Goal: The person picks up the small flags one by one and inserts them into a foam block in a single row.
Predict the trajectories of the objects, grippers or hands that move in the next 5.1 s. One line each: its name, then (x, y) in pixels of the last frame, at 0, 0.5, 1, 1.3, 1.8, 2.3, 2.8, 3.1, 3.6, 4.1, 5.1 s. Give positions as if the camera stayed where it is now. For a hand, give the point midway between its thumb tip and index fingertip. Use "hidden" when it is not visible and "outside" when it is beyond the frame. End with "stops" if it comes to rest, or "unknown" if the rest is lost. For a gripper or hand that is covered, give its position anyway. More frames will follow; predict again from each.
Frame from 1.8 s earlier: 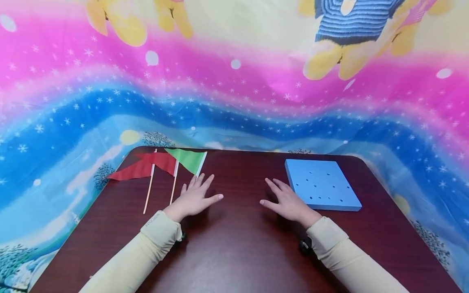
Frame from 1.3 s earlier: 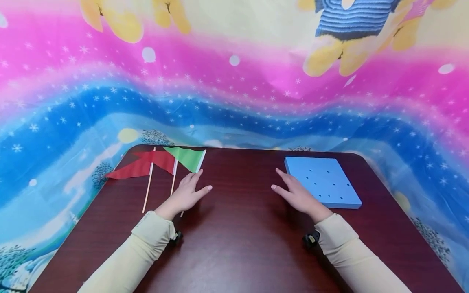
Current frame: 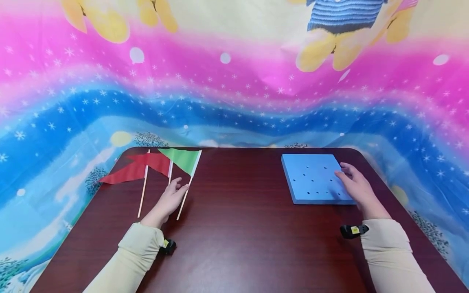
blue foam block with holes: (319, 178) (319, 178) (319, 178) (319, 178) (320, 178) (320, 178) (321, 179) (319, 178) (316, 179) (315, 179) (303, 180)
left hand: (186, 183) (182, 190) (185, 197) (187, 199) (188, 201) (184, 201) (183, 200) (185, 200) (178, 198) (180, 197) (192, 191)
right hand: (343, 166) (364, 175) (365, 186) (360, 192) (361, 194) (361, 195) (361, 195) (360, 195) (357, 195) (356, 196) (340, 195)

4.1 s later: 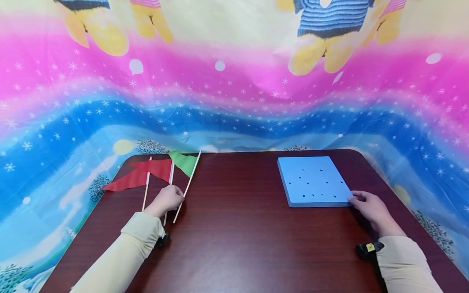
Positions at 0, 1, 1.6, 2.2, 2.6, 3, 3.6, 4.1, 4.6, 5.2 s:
green triangular flag: (189, 167) (191, 161) (189, 154) (169, 139) (171, 136) (174, 132) (184, 127) (196, 120) (211, 120) (216, 120)
blue foam block with holes: (314, 181) (301, 182) (292, 181) (278, 179) (270, 178) (262, 179) stops
left hand: (179, 201) (191, 195) (191, 190) (192, 176) (197, 173) (201, 169) (213, 165) (223, 162) (231, 164) (234, 164)
right hand: (355, 196) (339, 196) (328, 195) (314, 192) (305, 192) (296, 192) stops

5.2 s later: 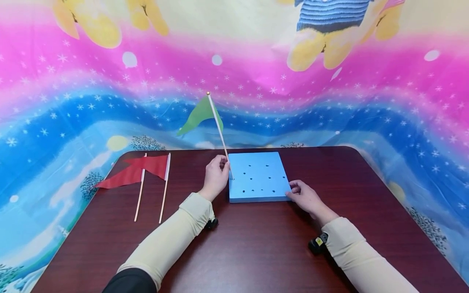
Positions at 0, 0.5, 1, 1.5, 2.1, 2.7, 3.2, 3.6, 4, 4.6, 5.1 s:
green triangular flag: (213, 116) (224, 122) (225, 123) (222, 126) stops
left hand: (231, 162) (234, 165) (234, 167) (231, 168) (218, 169) (197, 171) (181, 173) (172, 179) (165, 183) (162, 189) (163, 192)

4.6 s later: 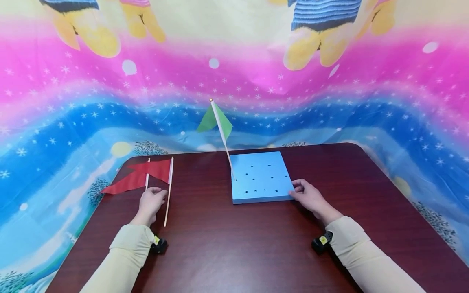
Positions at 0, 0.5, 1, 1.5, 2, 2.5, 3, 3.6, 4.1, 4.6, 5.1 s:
red triangular flag: (163, 172) (163, 172) (163, 172) (162, 174) (166, 171) (174, 173) (179, 167) (178, 138) (185, 125) (202, 120) (221, 118)
left hand: (165, 192) (166, 195) (171, 200) (170, 202) (164, 201) (175, 199) (178, 193) (183, 172) (197, 161) (214, 159) (233, 157)

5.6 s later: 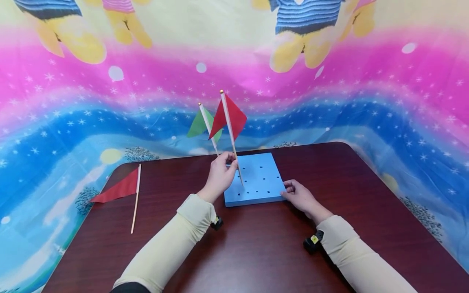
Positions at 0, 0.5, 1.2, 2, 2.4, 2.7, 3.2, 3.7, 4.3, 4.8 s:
red triangular flag: (231, 124) (238, 122) (239, 126) (239, 129) (231, 125) stops
left hand: (240, 161) (245, 158) (245, 161) (246, 163) (243, 167) (236, 169) (216, 173) (201, 179) (172, 184) (150, 189)

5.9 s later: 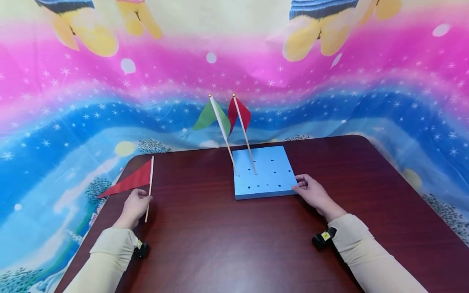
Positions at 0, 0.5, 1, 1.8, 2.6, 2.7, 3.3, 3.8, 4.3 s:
red triangular flag: (141, 177) (141, 177) (142, 177) (144, 177) (155, 160) (154, 157) (152, 143) (161, 131) (165, 128)
left hand: (149, 196) (149, 199) (151, 201) (147, 207) (159, 188) (160, 186) (165, 171) (176, 165) (187, 163)

